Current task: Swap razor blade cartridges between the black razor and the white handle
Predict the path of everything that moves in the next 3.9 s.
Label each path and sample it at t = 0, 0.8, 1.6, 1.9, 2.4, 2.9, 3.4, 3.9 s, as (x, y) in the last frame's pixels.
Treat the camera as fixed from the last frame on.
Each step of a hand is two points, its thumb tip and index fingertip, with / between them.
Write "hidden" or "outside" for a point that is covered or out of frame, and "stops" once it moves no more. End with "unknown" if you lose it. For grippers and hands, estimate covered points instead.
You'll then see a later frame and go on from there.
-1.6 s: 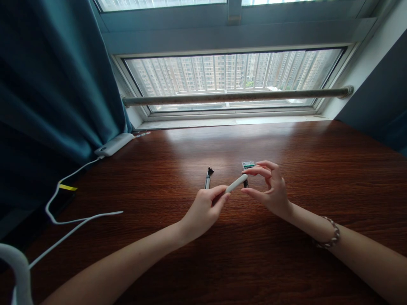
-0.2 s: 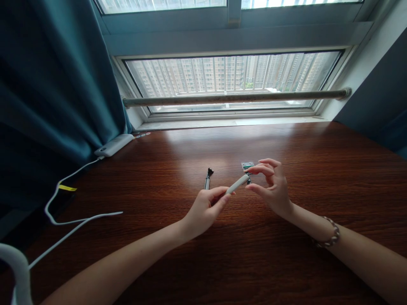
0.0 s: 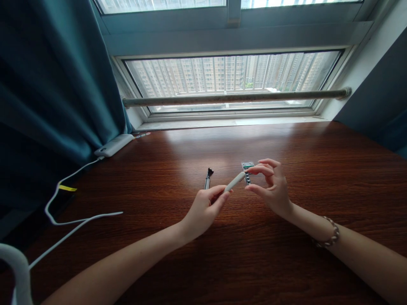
white toothbrush: (225, 191) (225, 192) (224, 191) (221, 186) (221, 187) (219, 200) (217, 199) (219, 205)
green and black razor cartridge: (247, 178) (247, 178) (248, 177) (246, 179) (245, 181) (235, 199) (231, 195) (234, 197)
right hand: (245, 188)/(259, 165) (246, 187)/(258, 166) (246, 188)/(261, 164) (243, 192)/(259, 166) (244, 193)/(258, 167) (237, 212)/(243, 181) (235, 205)/(235, 196) (240, 201)/(232, 193)

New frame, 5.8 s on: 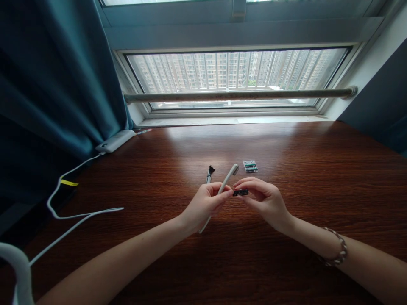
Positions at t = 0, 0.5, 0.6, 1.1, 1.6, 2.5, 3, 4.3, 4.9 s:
white toothbrush: (218, 195) (218, 196) (217, 195) (222, 192) (221, 191) (219, 188) (221, 190) stops
green and black razor cartridge: (240, 192) (237, 195) (238, 195) (241, 185) (242, 184) (246, 177) (243, 180) (248, 170) (240, 185)
right hand: (240, 198)/(238, 191) (240, 201)/(235, 196) (240, 200)/(236, 195) (244, 190)/(240, 186) (244, 189)/(242, 185) (247, 182)/(245, 176) (245, 184)/(240, 178) (251, 173)/(246, 168) (243, 187)/(234, 183)

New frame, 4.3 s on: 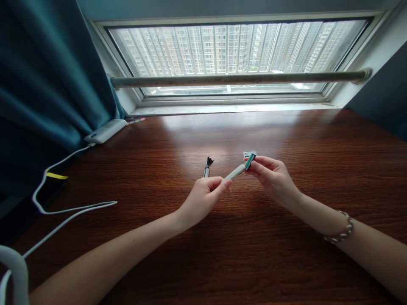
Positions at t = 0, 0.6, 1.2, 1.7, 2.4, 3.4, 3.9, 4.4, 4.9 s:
white toothbrush: (223, 182) (221, 180) (220, 181) (221, 183) (219, 184) (219, 185) (219, 189) stops
green and black razor cartridge: (250, 161) (240, 178) (246, 176) (244, 178) (242, 180) (251, 162) (246, 169) (244, 172) (251, 162)
right hand: (253, 164)/(248, 159) (244, 180)/(234, 176) (245, 179)/(242, 174) (243, 180)/(241, 177) (243, 184)/(239, 180) (254, 165)/(250, 159) (248, 174)/(244, 168) (248, 174)/(245, 169) (255, 164)/(253, 160)

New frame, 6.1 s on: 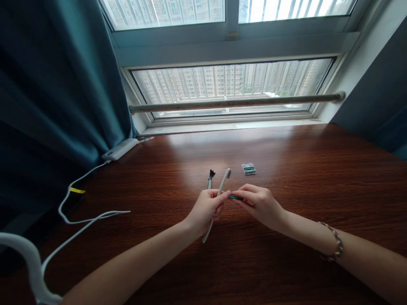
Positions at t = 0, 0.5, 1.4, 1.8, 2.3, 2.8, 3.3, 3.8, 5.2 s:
white toothbrush: (216, 201) (225, 185) (232, 186) (236, 189) (236, 190) (236, 193) (238, 199) (238, 200) (237, 195)
green and black razor cartridge: (236, 197) (253, 165) (243, 173) (249, 168) (251, 170) (252, 170) (256, 185) (254, 189) (246, 177)
green and black razor cartridge: (249, 169) (250, 169) (240, 175) (244, 177) (244, 179) (243, 182) (246, 191) (247, 191) (244, 183)
green and black razor cartridge: (249, 173) (251, 173) (240, 181) (243, 185) (243, 186) (239, 187) (241, 194) (242, 195) (241, 188)
clear plastic cartridge case: (249, 169) (250, 169) (241, 175) (244, 178) (244, 179) (243, 182) (247, 191) (247, 191) (244, 183)
left hand: (231, 191)/(225, 202) (237, 175)/(233, 180) (234, 164)/(245, 175) (237, 165)/(252, 177) (238, 166)/(254, 178) (240, 167)/(257, 182) (246, 173)/(254, 194) (247, 175)/(256, 196) (239, 168)/(251, 184)
right hand: (237, 201)/(230, 197) (253, 167)/(250, 163) (247, 179)/(242, 172) (251, 173)/(248, 167) (255, 173)/(247, 167) (258, 174)/(253, 168) (256, 179)/(249, 180) (252, 182)/(241, 182) (252, 183)/(248, 184)

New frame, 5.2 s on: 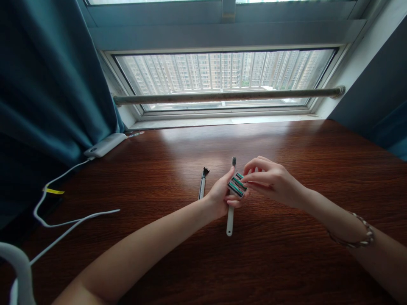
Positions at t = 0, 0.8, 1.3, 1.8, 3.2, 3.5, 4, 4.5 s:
green and black razor cartridge: (242, 178) (244, 176) (243, 177) (234, 171) (239, 174) (240, 174) (241, 175) (248, 162)
green and black razor cartridge: (239, 184) (243, 184) (243, 184) (255, 197) stops
green and black razor cartridge: (236, 190) (244, 191) (243, 191) (231, 183) (240, 186) (241, 181) (241, 181) (248, 167)
clear plastic cartridge case: (239, 185) (244, 185) (243, 184) (233, 178) (240, 180) (241, 181) (241, 182) (248, 167)
left hand: (234, 167)/(246, 185) (239, 170)/(246, 181) (240, 171)/(244, 183) (227, 166)/(240, 173) (235, 168)/(246, 177) (236, 169)/(246, 177) (236, 168)/(247, 178) (229, 169)/(240, 175)
right hand: (248, 184)/(243, 185) (246, 182)/(243, 183) (245, 183)/(245, 187) (253, 194)/(254, 194) (243, 187)/(242, 186) (242, 184)/(244, 181) (242, 185)/(245, 170) (249, 177)/(251, 147)

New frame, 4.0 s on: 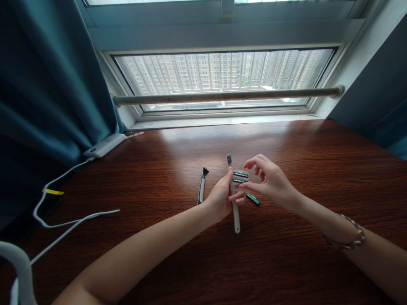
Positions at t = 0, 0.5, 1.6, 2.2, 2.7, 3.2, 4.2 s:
white toothbrush: (233, 192) (228, 192) (242, 192) (293, 171) (262, 181) (246, 179) (256, 187)
green and black razor cartridge: (241, 175) (248, 162) (253, 164) stops
green and black razor cartridge: (253, 199) (253, 199) hidden (259, 201) (253, 195) (232, 189) (224, 182)
green and black razor cartridge: (240, 180) (248, 167) (254, 167) stops
clear plastic cartridge case: (240, 181) (248, 167) (254, 168) stops
left hand: (235, 168)/(246, 178) (229, 169)/(240, 174) (233, 167)/(248, 167) (265, 207)/(254, 197) (252, 203)/(252, 187) (237, 199)/(233, 183) (228, 190)/(224, 178)
right hand: (242, 185)/(244, 170) (249, 176)/(251, 147) (238, 200)/(237, 200) (286, 177)/(286, 180) (252, 192)/(254, 196) (241, 186)/(239, 192) (257, 191)/(256, 192)

